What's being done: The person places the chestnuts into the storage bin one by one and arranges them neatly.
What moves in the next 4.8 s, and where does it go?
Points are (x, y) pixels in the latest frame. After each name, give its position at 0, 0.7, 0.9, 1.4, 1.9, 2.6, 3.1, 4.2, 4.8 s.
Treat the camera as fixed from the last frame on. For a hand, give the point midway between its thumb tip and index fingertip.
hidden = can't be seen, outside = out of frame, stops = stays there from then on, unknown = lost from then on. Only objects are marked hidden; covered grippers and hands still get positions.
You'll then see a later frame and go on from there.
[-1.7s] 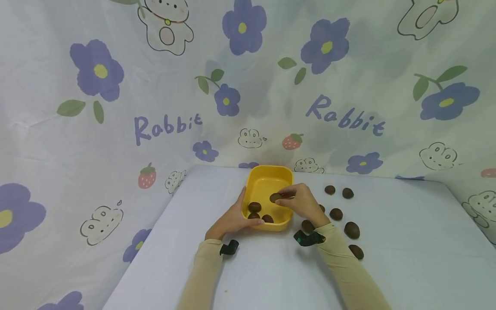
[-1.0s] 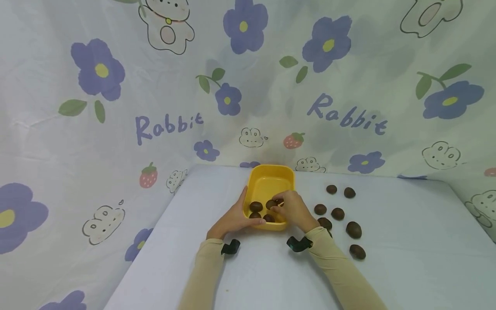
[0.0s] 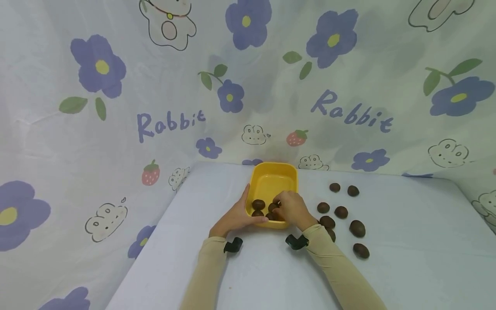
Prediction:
brown chestnut: (353, 190) (353, 190) (353, 190) (353, 190) (353, 190) (353, 190) (353, 191) (353, 188) (338, 182)
right hand: (265, 209) (264, 208) (264, 205) (282, 186) (344, 173) (354, 180) (350, 188) (348, 189) (333, 184)

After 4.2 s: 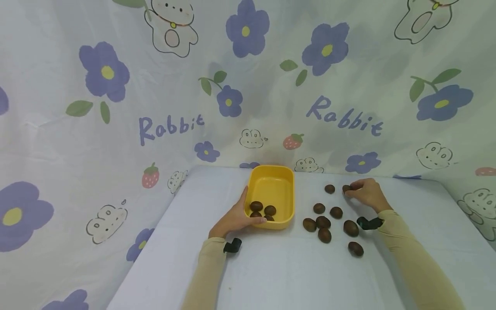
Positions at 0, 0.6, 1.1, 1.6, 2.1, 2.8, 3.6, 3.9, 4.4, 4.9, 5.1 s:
brown chestnut: (347, 189) (333, 183) (316, 180) (296, 179) (277, 181) (265, 184) (261, 191) (261, 195) (259, 197) stops
right hand: (342, 190) (328, 185) (310, 181) (290, 179) (271, 181) (257, 186) (253, 193) (253, 197) (251, 199) (252, 199) (252, 191)

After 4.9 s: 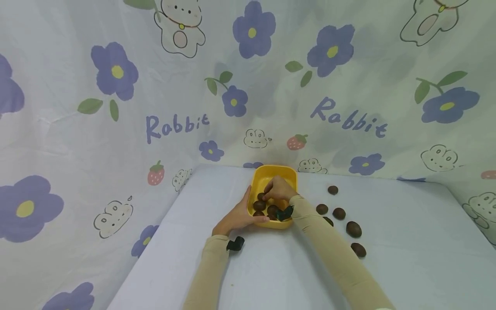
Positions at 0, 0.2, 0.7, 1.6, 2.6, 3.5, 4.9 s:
brown chestnut: (322, 209) (322, 209) (322, 209) (322, 209) (321, 208) (317, 197) (293, 190)
right hand: (255, 198) (256, 190) (287, 174) (318, 198) (314, 209) (309, 197) (288, 192)

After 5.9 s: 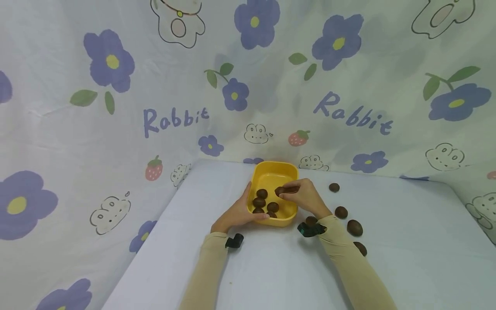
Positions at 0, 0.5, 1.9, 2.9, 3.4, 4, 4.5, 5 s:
right hand: (273, 193) (269, 194) (268, 200) (271, 190) (307, 168) (332, 167) (332, 178) (329, 185)

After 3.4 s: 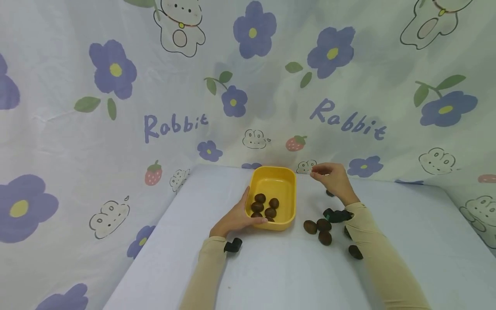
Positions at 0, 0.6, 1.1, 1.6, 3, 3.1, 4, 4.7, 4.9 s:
brown chestnut: (329, 193) (329, 193) (329, 193) (331, 192) (331, 189) (330, 189) (303, 187) (286, 201) (284, 203)
right hand: (304, 172) (329, 172) (329, 183) (326, 189) (325, 191) (324, 190) (296, 189) (279, 204) (277, 206)

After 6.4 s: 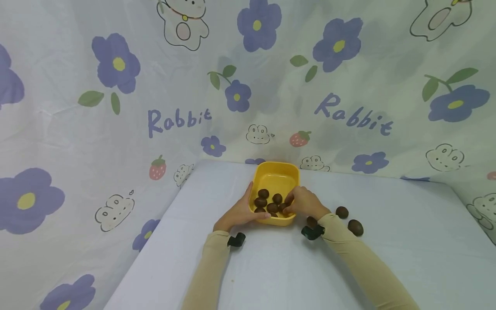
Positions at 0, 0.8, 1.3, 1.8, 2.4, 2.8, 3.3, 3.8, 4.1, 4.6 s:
brown chestnut: (342, 213) (342, 213) (342, 213) (342, 213) (342, 213) (342, 211) (342, 211) (341, 210) (341, 209) (337, 203)
right hand: (276, 211) (277, 203) (310, 182) (331, 189) (335, 201) (339, 209) (338, 216) (336, 215) (335, 213) (330, 208)

